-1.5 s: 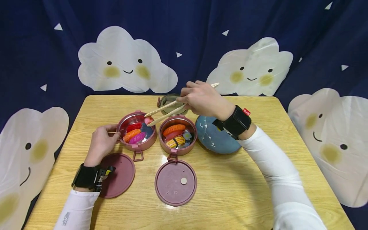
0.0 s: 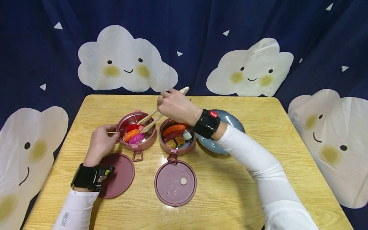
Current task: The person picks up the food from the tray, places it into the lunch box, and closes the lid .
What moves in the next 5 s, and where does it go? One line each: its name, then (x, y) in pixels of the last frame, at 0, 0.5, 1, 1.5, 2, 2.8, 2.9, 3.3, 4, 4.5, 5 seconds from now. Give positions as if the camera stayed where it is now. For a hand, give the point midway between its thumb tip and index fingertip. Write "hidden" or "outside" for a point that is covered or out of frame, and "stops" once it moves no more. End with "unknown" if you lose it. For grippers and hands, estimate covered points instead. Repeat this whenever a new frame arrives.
wooden tongs: (160, 111) (161, 110) (172, 105) (189, 101) (213, 104) (232, 119) (234, 121) (236, 127) (236, 131) stops
right hand: (165, 110) (165, 109) (177, 106) (192, 102) (216, 105) (237, 119) (238, 121) (240, 127) (239, 131) (239, 132) (235, 127)

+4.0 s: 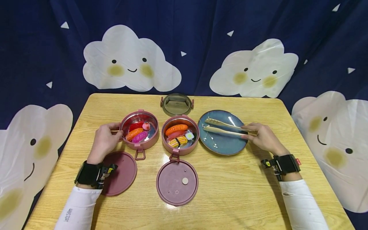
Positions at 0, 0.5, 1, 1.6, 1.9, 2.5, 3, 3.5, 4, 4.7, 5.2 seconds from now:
round pink lid with white valve: (177, 183) (177, 183) (177, 183) (177, 183) (177, 183) (177, 183) (177, 183) (177, 185) (174, 186) (173, 175) (171, 152)
left hand: (124, 128) (124, 128) (124, 125) (144, 134) (158, 149) (168, 168) (167, 169) (165, 169) (164, 171) (162, 158) (160, 139)
right hand: (242, 132) (242, 132) (238, 128) (220, 122) (208, 126) (198, 125) stops

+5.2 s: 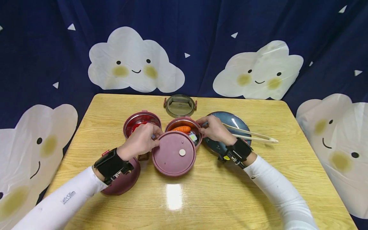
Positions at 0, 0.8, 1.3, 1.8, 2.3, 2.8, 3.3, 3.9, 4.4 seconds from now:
round pink lid with white valve: (174, 153) (180, 141) (184, 139) stops
left hand: (163, 140) (169, 132) (172, 130) (173, 128) (173, 129) (173, 129) (184, 132) (183, 138) (183, 140)
right hand: (199, 127) (199, 129) (200, 128) (198, 128) (198, 128) (198, 128) (192, 129) (189, 140) (190, 141)

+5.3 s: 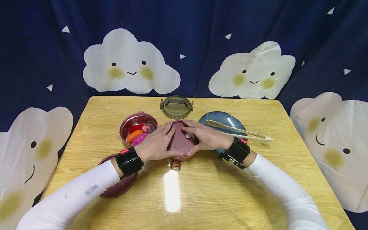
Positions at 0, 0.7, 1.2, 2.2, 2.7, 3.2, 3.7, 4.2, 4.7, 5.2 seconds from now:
round pink lid with white valve: (120, 185) (120, 185) (120, 185) (117, 175) (117, 173) (112, 172) (113, 154) (125, 140) (136, 132) (138, 128)
left hand: (180, 140) (162, 142) (126, 146) (104, 165) (103, 164) (100, 160) (102, 143) (116, 130) (125, 124) (128, 121)
right hand: (186, 141) (176, 132) (164, 123) (155, 118) (156, 120) (155, 120) (155, 119) (155, 120) (155, 119) (157, 117)

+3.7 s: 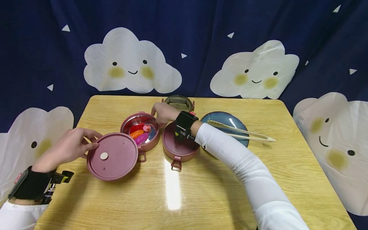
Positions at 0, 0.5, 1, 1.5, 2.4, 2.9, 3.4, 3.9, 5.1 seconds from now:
round pink lid with white valve: (113, 156) (125, 142) (136, 133) (139, 129) stops
left hand: (103, 143) (116, 130) (126, 124) (129, 121) (129, 122) (136, 128) (138, 136) stops
right hand: (156, 119) (156, 120) (156, 119) (158, 117) (156, 120) (144, 127) (141, 133) stops

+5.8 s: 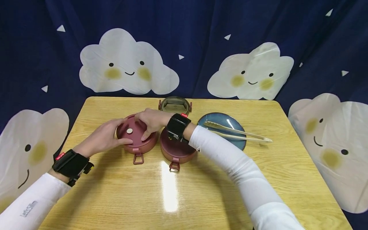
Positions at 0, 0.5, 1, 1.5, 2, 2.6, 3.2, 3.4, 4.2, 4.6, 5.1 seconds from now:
round pink lid with white valve: (137, 131) (137, 131) (137, 131) (138, 131) (138, 128) (139, 121) (152, 121) (160, 123) (180, 131) stops
round pink lunch box tier: (138, 146) (138, 146) (138, 146) (138, 146) (139, 144) (141, 141) (153, 142) (161, 144) (180, 150) stops
left hand: (133, 132) (124, 128) (125, 131) (124, 132) (123, 130) (124, 121) (137, 119) (144, 119) (164, 126) stops
right hand: (140, 131) (142, 121) (151, 121) (151, 121) (152, 118) (153, 112) (166, 110) (174, 112) (193, 119) stops

